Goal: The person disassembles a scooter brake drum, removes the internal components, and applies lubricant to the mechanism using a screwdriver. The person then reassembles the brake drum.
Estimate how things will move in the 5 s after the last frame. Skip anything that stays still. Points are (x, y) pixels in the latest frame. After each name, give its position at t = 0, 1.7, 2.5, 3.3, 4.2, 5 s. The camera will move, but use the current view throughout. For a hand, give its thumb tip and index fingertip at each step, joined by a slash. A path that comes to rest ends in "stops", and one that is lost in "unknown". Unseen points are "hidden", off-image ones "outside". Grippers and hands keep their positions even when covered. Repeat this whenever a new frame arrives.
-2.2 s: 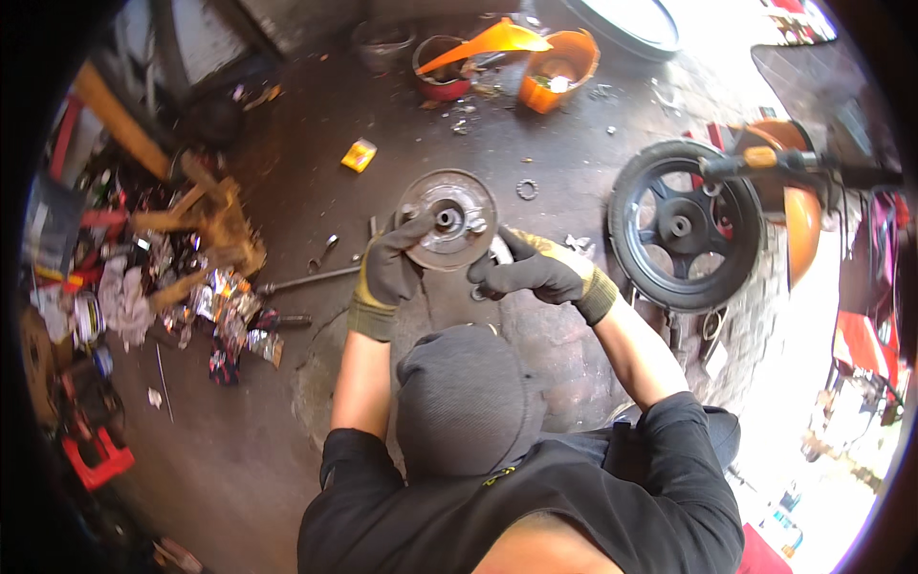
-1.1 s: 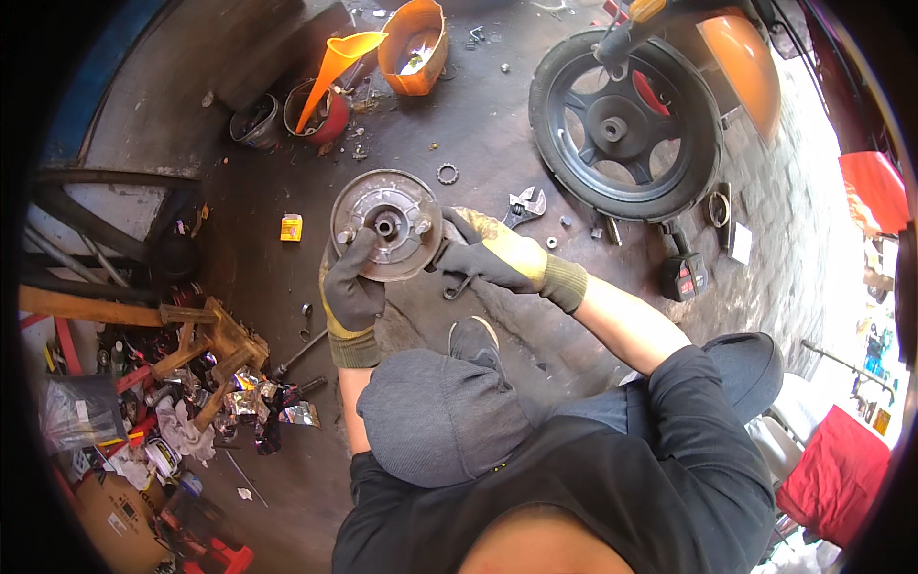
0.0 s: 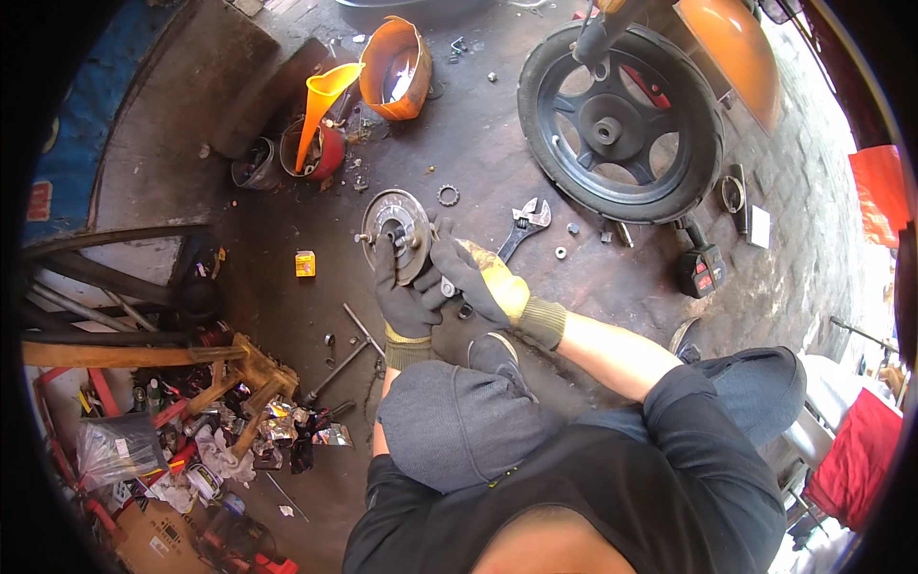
round metal brake backing plate with lever arm: (396, 235) (333, 228) (496, 198) (770, 241) (765, 301) (400, 197)
left hand: (380, 239)/(421, 220) (334, 232)/(340, 214) (489, 209)/(495, 195) (738, 252)/(776, 239) (743, 326)/(766, 308) (402, 206)/(404, 174)
right hand: (434, 250)/(423, 257) (466, 255)/(464, 230) (617, 278)/(632, 270) (534, 513)/(532, 519) (536, 488)/(534, 487) (467, 270)/(451, 268)

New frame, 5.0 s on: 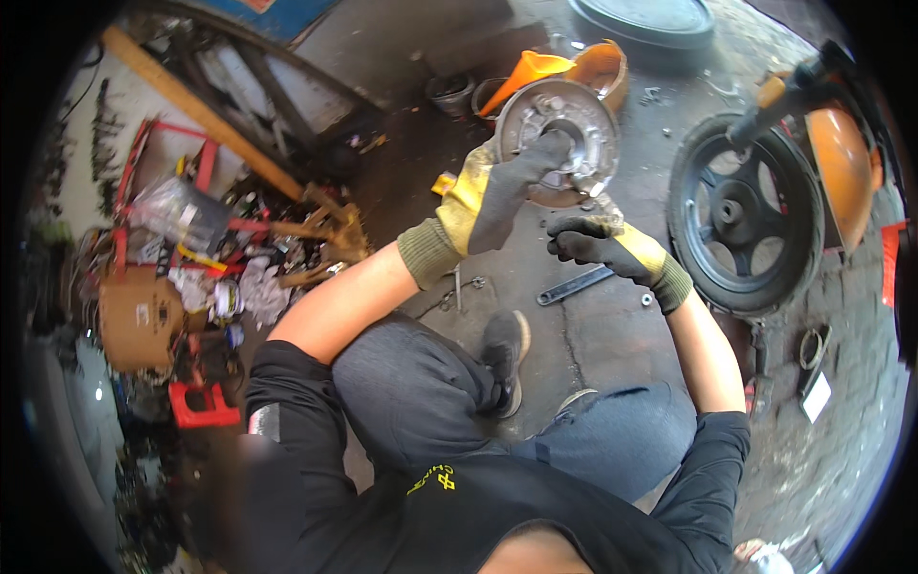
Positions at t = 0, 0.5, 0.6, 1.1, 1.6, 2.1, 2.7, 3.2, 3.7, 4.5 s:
round metal brake backing plate with lever arm: (558, 142) (450, 185) (414, 183) (207, 187) (235, 192) (233, 210) (264, 204) stops
left hand: (557, 144)/(568, 133) (449, 185)/(470, 166) (410, 181)/(438, 167) (208, 200)/(211, 178) (227, 201)/(242, 182) (226, 216)/(234, 199) (256, 208)/(263, 193) (264, 207)/(270, 194) (258, 213)/(268, 199) (268, 212)/(270, 200)
right hand: (570, 243)/(559, 240) (553, 221)/(533, 220) (521, 207)/(507, 206) (178, 101)/(198, 90) (127, 159)/(124, 149) (96, 214)/(97, 198) (117, 209)/(112, 199) (126, 196)/(128, 198) (130, 182)/(129, 184) (118, 228)/(118, 231)

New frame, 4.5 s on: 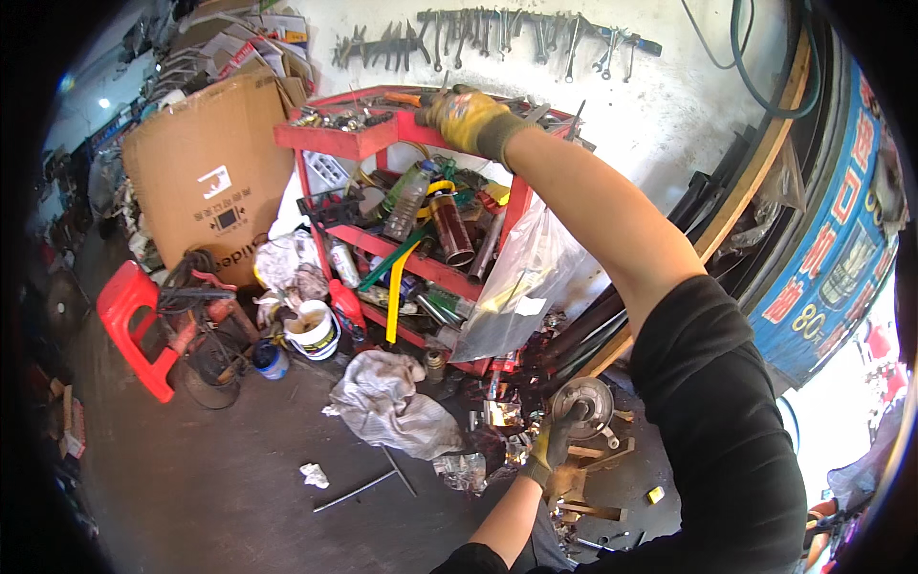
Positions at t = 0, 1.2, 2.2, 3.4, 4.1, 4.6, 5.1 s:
round metal brake backing plate with lever arm: (581, 408) (745, 464) (805, 423) (715, 456) (733, 465) (743, 466) (747, 465)
long screwdriver with red translucent handle: hidden (799, 471) (775, 495) (769, 490) (745, 491) stops
left hand: (580, 416)/(585, 402) (752, 466)/(745, 450) (810, 427)/(802, 417) (704, 466)/(713, 463) (735, 466)/(732, 464) (744, 472)/(740, 466) (748, 469)/(747, 456)
right hand: (440, 125)/(417, 118) (836, 442)/(833, 434) (791, 465)/(785, 459) (782, 492)/(778, 492) (755, 488)/(753, 489) stops

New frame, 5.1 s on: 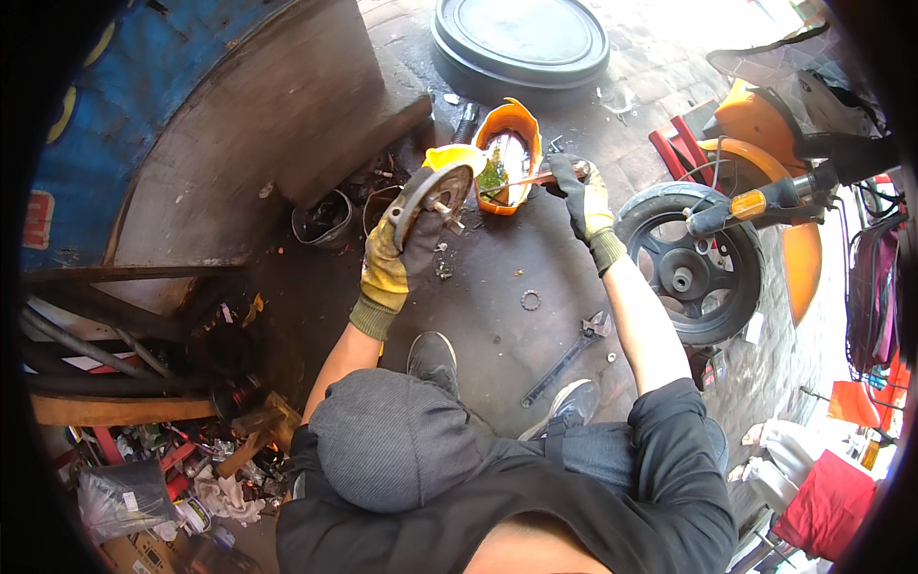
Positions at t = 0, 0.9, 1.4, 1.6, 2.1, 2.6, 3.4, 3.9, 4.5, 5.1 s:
long screwdriver with red translucent handle: (535, 179) (577, 166) (553, 175) (552, 175) (551, 176) (576, 152) (530, 171) (569, 170) (542, 174) (543, 174)
left hand: (438, 216)/(423, 181) (432, 203)/(424, 175) (439, 201)/(438, 176) (441, 200)/(439, 175) (442, 204)/(443, 180) (430, 201)/(424, 178) (426, 209)/(419, 182) (436, 205)/(432, 187) stops
right hand: (555, 159)/(555, 161) (650, 145)/(627, 148) (622, 176)/(620, 123) (625, 178)/(616, 123) (623, 178)/(616, 122) (645, 139)/(629, 121) (548, 152)/(553, 152) (634, 140)/(611, 148) (613, 152)/(598, 119) (605, 166)/(599, 120)

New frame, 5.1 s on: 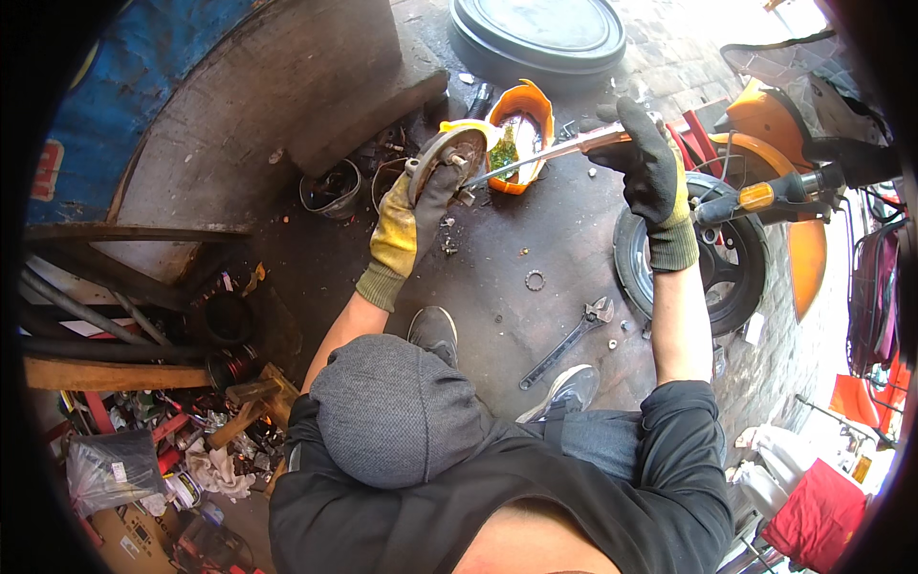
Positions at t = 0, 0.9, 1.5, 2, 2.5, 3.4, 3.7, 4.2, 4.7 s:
long screwdriver with red translucent handle: (556, 151) (557, 149) (557, 150) (557, 149) (567, 138) (552, 154) (577, 148) (553, 153) (550, 154)
right hand: (617, 148)/(614, 102) (623, 140)/(620, 98) (616, 148)/(615, 102) (620, 142)/(618, 98) (604, 121)/(600, 120) (577, 132)/(579, 137) (635, 125)/(617, 133) (616, 134)/(603, 104) (614, 139)/(598, 105)

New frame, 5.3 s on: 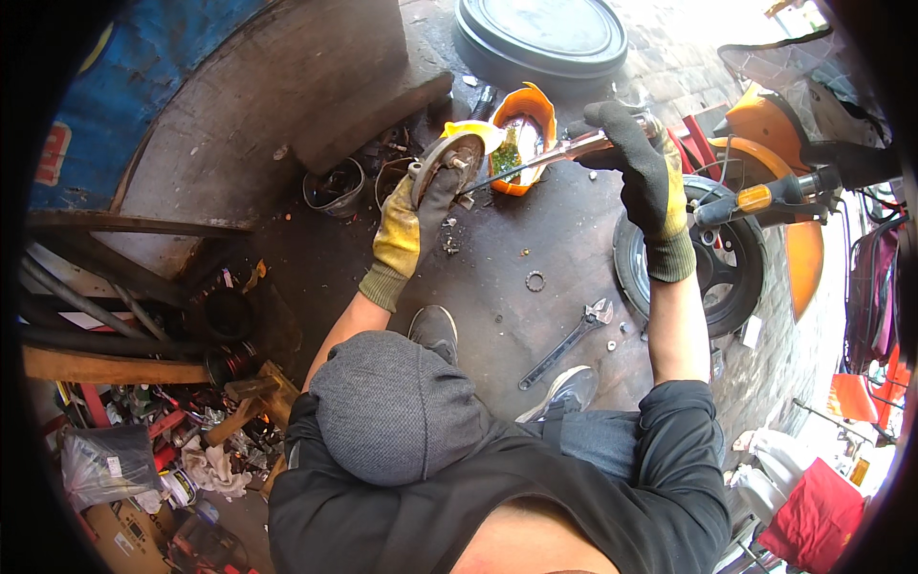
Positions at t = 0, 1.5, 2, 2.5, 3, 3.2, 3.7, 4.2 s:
round metal brake backing plate with lever arm: (449, 169) (447, 168) (433, 168) (426, 173) (455, 183) (462, 189) (462, 199) (453, 180)
long screwdriver with red translucent handle: (552, 155) (548, 157) (587, 203) (533, 289) stops
left hand: (455, 172)/(454, 157) (453, 176)/(447, 160) (433, 188)/(428, 158) (409, 161)/(426, 154) (444, 195)/(462, 166) (452, 209)/(459, 171) (446, 223)/(453, 181) (436, 175)/(452, 157)
right hand: (614, 147)/(592, 112) (615, 146)/(591, 111) (633, 137)/(616, 137) (527, 246)/(534, 259) (506, 210)/(499, 223) (502, 225)/(501, 243) (504, 235)/(504, 250) (493, 229)/(492, 231)

